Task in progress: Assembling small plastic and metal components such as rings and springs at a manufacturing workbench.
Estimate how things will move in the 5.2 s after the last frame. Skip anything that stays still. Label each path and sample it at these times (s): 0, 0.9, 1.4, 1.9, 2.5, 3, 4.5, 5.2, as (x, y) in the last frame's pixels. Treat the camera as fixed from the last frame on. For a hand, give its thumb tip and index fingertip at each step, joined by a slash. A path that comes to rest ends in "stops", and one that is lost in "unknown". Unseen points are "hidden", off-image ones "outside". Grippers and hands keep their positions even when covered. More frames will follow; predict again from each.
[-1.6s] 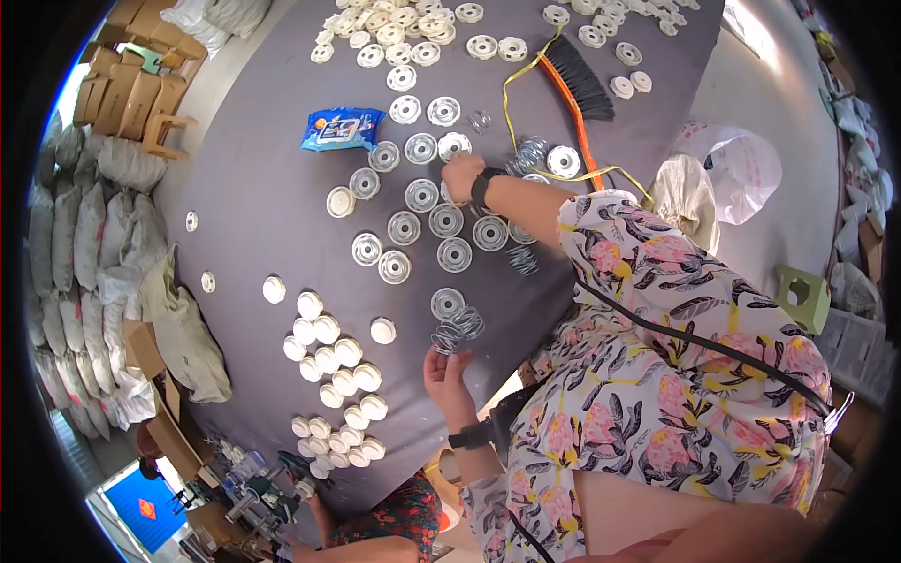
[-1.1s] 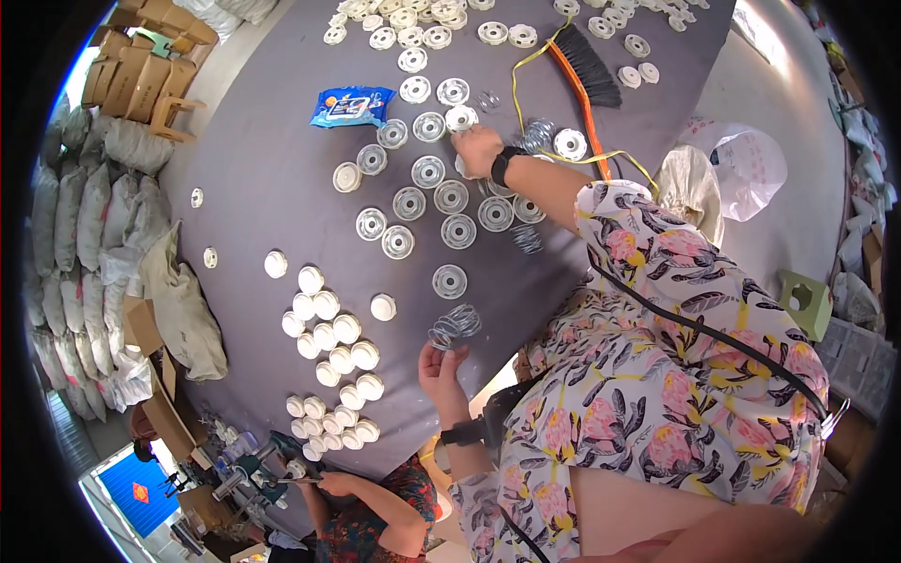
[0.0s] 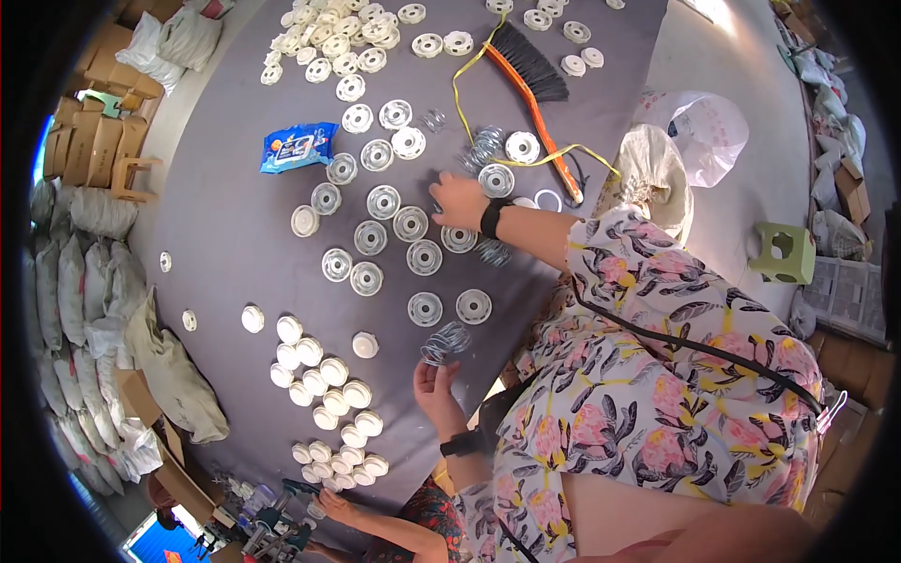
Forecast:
tangled bunch of metal springs: (446, 343) (439, 338) (466, 343) (487, 321) (520, 222) (542, 196) (439, 330) (417, 414)
white plastic disc with centre hole: (522, 148) (522, 148) (522, 148) (522, 148) (522, 148) (502, 168) (385, 334) (385, 334)
left hand: (440, 367)/(430, 356) (437, 362)/(426, 350) (459, 357)/(451, 351) (477, 333)/(470, 337) (490, 207)/(504, 225) (502, 186)/(489, 156) (433, 349)/(412, 331) (422, 429)/(398, 420)
right hand: (438, 211)/(439, 193) (442, 209)/(440, 193) (460, 338)/(459, 341) (481, 317)/(472, 318) (536, 218)/(523, 203) (554, 185)/(542, 179) (445, 333)/(431, 317) (431, 408)/(417, 393)

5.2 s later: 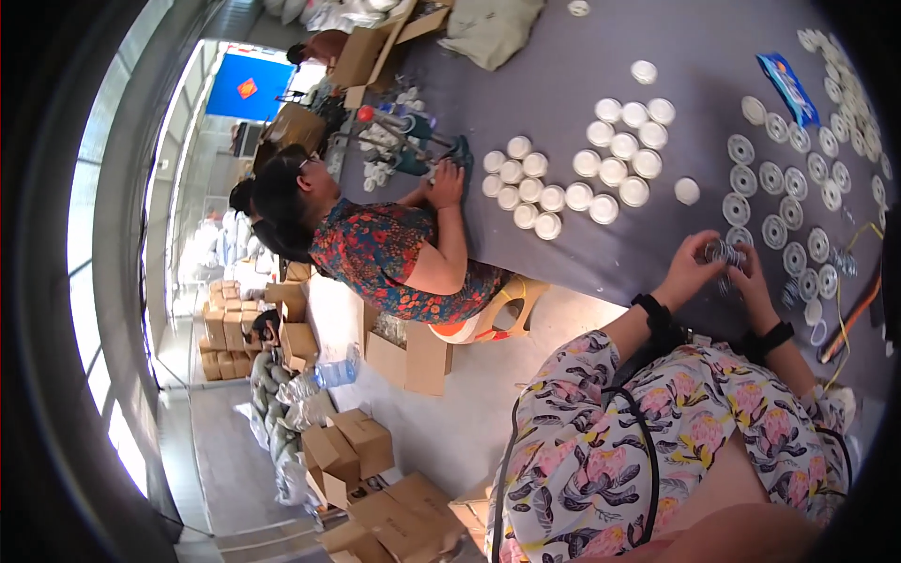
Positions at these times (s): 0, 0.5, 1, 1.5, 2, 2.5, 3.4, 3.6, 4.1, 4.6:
tangled bunch of metal springs: (724, 255) (704, 250) (706, 262) (756, 259) (777, 243) (801, 244) (766, 315) (777, 315) (764, 273) (752, 300)
left hand: (721, 263)/(715, 236) (700, 261)/(694, 229) (698, 246)/(695, 233) (742, 224)/(742, 236) (768, 225)/(763, 256) (739, 211)/(730, 233) (751, 277)/(752, 255) (759, 282)/(764, 259) (752, 254)/(753, 259) (752, 264)/(752, 277)
right hand: (733, 267)/(732, 250) (719, 255)/(711, 254) (722, 266)/(712, 260) (756, 275)/(765, 252) (789, 248)/(794, 233) (793, 243)/(795, 238) (767, 296)/(761, 290) (782, 288)/(775, 283) (776, 280)/(780, 281) (755, 328)/(760, 326)

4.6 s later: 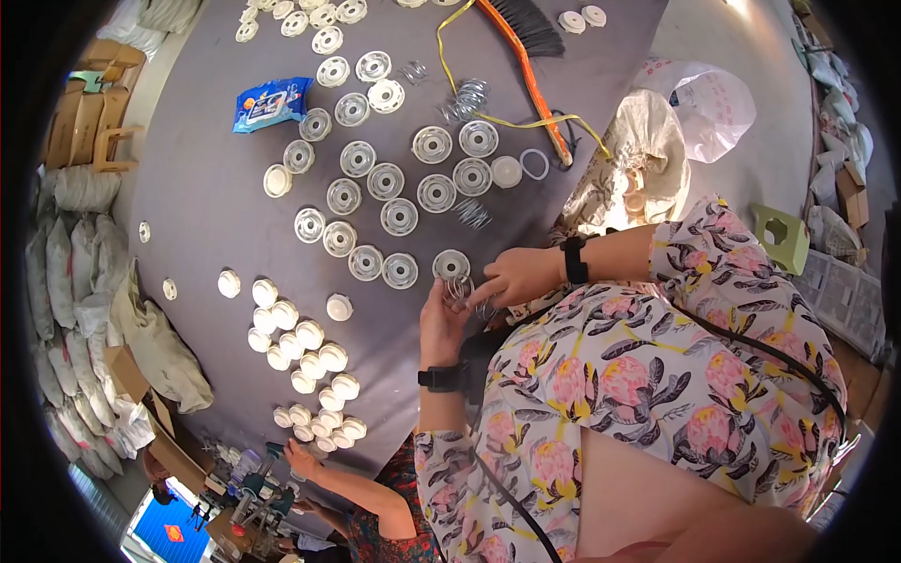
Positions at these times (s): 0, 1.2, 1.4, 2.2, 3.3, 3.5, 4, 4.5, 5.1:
tangled bunch of metal springs: (473, 298) (529, 166) (518, 162) (618, 120) (621, 128) (617, 124) (616, 109) (455, 122) (435, 136)
white plastic disc with centre hole: outside outside outside outside outside (381, 51) (392, 42) stops
metal coil spring: hidden (465, 239) (445, 193) (368, 16) outside stops
left hand: (434, 281)/(450, 280) (472, 244)/(451, 222) (489, 185)/(474, 156) (370, 29)/(354, 9) (408, 19)/outside (381, 77)/(356, 42) (358, 112)/(335, 79) (454, 141)/(441, 103) (422, 159)/(422, 148)
right hand: (505, 305)/(505, 299) (523, 182)/(524, 174) (522, 173)/(523, 169) (615, 87)/(600, 90) (613, 90)/(597, 96) (615, 87)/(597, 94) (622, 75)/(603, 75) (460, 99)/(450, 87) (450, 132)/(444, 141)

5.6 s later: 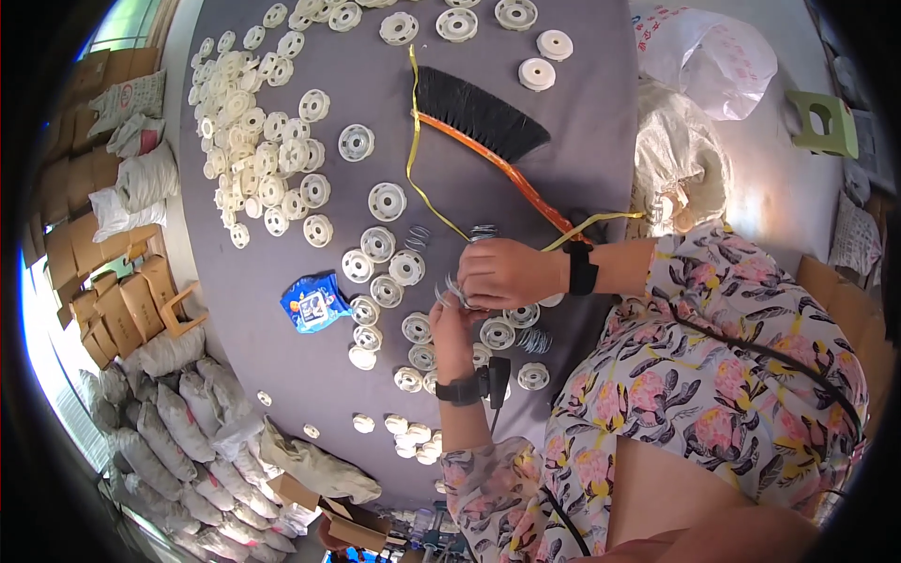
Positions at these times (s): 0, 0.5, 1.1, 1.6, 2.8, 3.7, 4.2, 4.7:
tangled bunch of metal springs: (456, 293) (470, 258) hidden hidden hidden hidden hidden hidden
round white plastic cap: (536, 304) (536, 304) (536, 304) (536, 304) (536, 304) (355, 264) (369, 241) (369, 241)
metal coil spring: (445, 297) (349, 283) hidden hidden hidden hidden hidden hidden
left hand: (449, 288)/(463, 288) (353, 272)/(351, 284) (419, 240)/(406, 226) (363, 260)/(350, 260) (538, 308)/(527, 290) (373, 273)/(350, 265) (497, 352)/(491, 345) (515, 399)/(512, 394)
right hand: (474, 291)/(480, 286) (478, 252)/(483, 246) (458, 211)/(451, 213) (567, 126)/(561, 140) (549, 105)/(550, 123) (547, 102)/(551, 121) (583, 97)/(578, 118) (642, 180)/(644, 156)

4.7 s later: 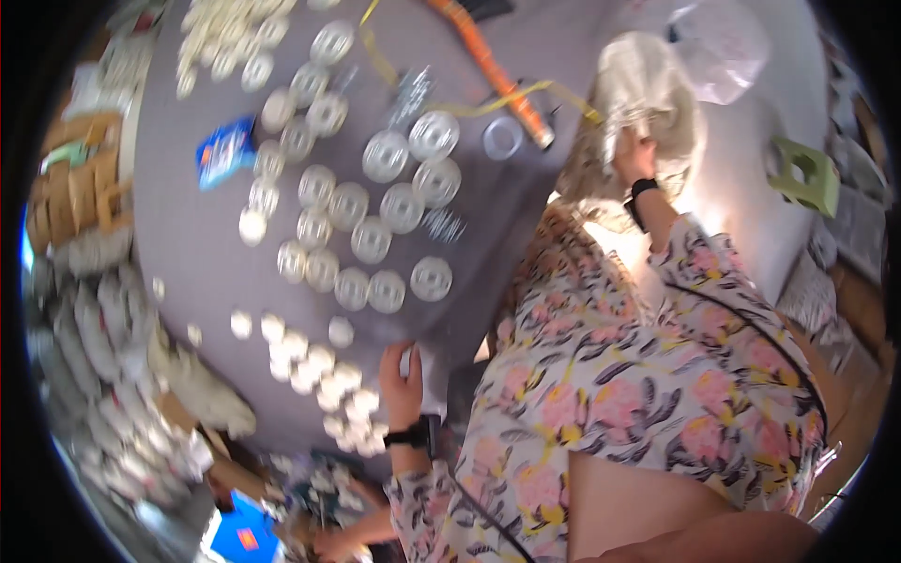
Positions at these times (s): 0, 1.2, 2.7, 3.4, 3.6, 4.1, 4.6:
left hand: (414, 354)/(411, 346) (522, 391)/(515, 381) (510, 426)/(503, 417) (491, 392)/(488, 381) (540, 330)/(540, 308) (598, 297)/(590, 284) (590, 334)/(581, 312)
right hand: (615, 151)/(627, 129) (619, 128)/(623, 104) (619, 304)/(630, 294) (570, 249)/(603, 262) (544, 253)/(580, 261) (588, 235)/(620, 244) (610, 277)/(633, 280)

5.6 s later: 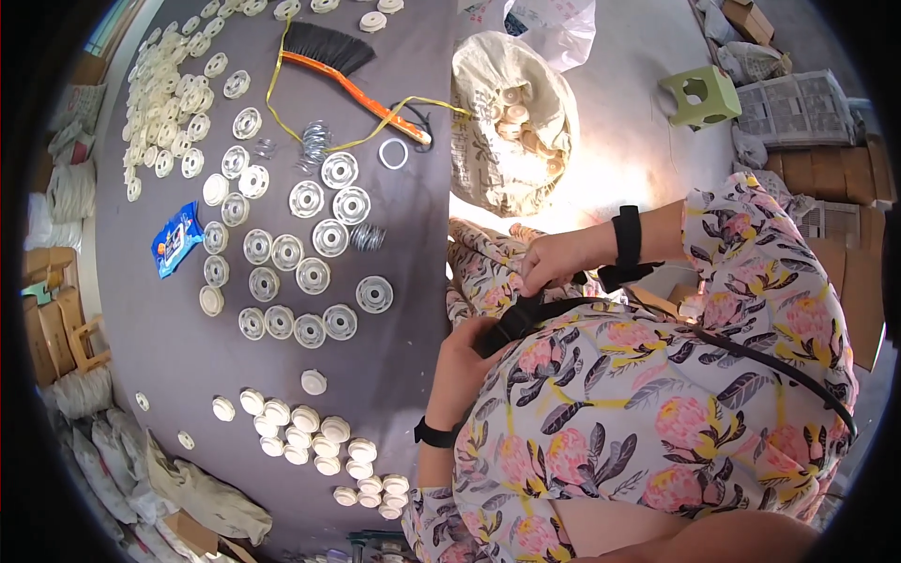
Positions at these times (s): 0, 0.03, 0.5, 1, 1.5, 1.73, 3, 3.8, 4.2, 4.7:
left hand: (510, 348)/(494, 327) (510, 350)/(494, 327) (483, 366)/(479, 348) (423, 289)/(427, 288) (407, 234)/(412, 238) (431, 218)/(432, 221) (489, 319)/(496, 288) (447, 295)/(436, 268) (439, 290)/(439, 282) (422, 264)/(418, 258)
right hand: (523, 294)/(543, 295) (521, 292)/(542, 293) (594, 263)/(607, 260) (528, 129)/(526, 124) (506, 157)/(500, 151) (511, 154)/(503, 152) (397, 246)/(410, 254) (494, 158)/(499, 164) (504, 158)/(506, 151) (529, 119)/(531, 124)

